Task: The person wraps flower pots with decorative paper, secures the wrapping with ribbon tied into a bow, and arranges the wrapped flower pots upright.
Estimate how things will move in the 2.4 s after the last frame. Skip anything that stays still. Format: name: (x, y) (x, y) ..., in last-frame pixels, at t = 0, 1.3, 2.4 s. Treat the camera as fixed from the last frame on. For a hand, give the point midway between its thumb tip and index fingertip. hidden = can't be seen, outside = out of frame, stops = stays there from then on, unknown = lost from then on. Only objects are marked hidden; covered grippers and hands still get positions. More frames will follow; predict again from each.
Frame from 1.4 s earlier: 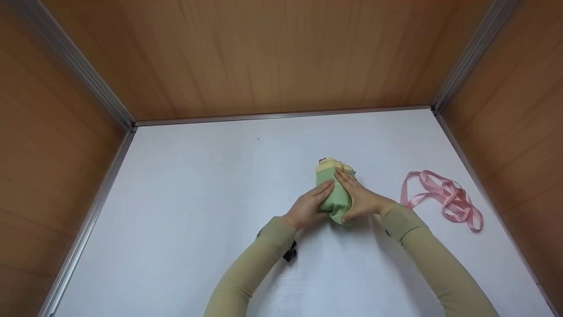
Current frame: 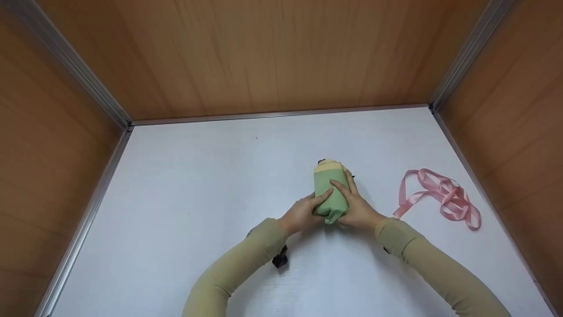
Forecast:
flower pot wrapped in green and yellow paper: (333, 190) (321, 210) (324, 210)
left hand: (326, 204) (318, 229) (320, 226)
right hand: (327, 201) (322, 217) (327, 216)

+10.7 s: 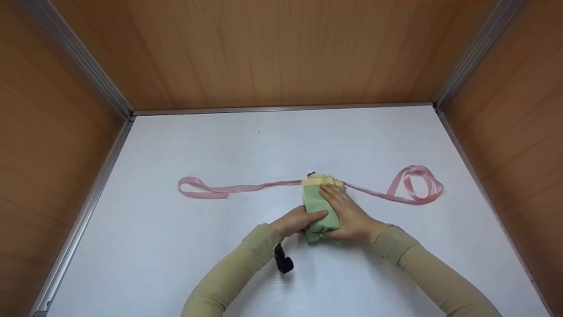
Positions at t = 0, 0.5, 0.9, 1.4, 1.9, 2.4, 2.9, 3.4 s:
flower pot wrapped in green and yellow paper: (323, 208) (326, 211) (326, 212) (332, 205) (334, 180) stops
left hand: (323, 211) (321, 213) (319, 213) (323, 207) (323, 182) (322, 179) (319, 180) (314, 177)
right hand: (316, 214) (338, 193) (332, 214) (339, 206) (341, 182) (338, 179) (343, 177) (354, 184)

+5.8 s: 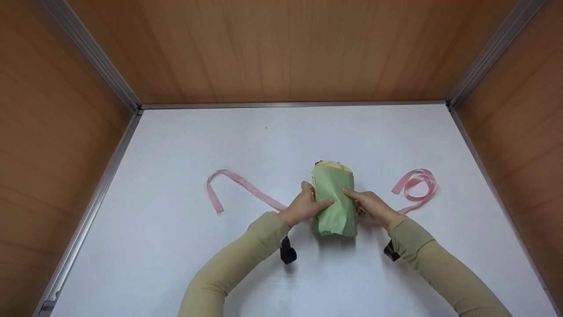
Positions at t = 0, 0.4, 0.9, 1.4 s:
pink satin ribbon: hidden (283, 213) (278, 216) (270, 210)

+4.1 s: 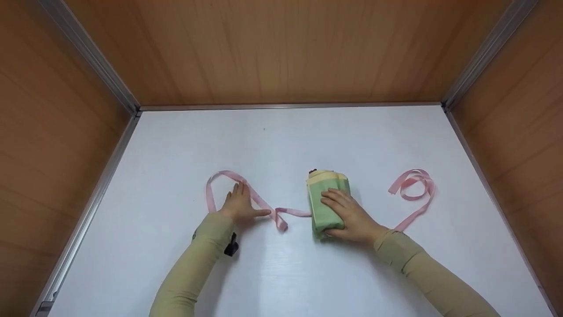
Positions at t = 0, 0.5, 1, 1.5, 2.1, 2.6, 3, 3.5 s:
pink satin ribbon: (301, 214) (299, 220) (298, 218) (296, 216) (293, 212) (293, 202) (302, 189) (371, 179)
left hand: (254, 197) (272, 215) (275, 222) (257, 220) (242, 211) (250, 200) (288, 185) (368, 151)

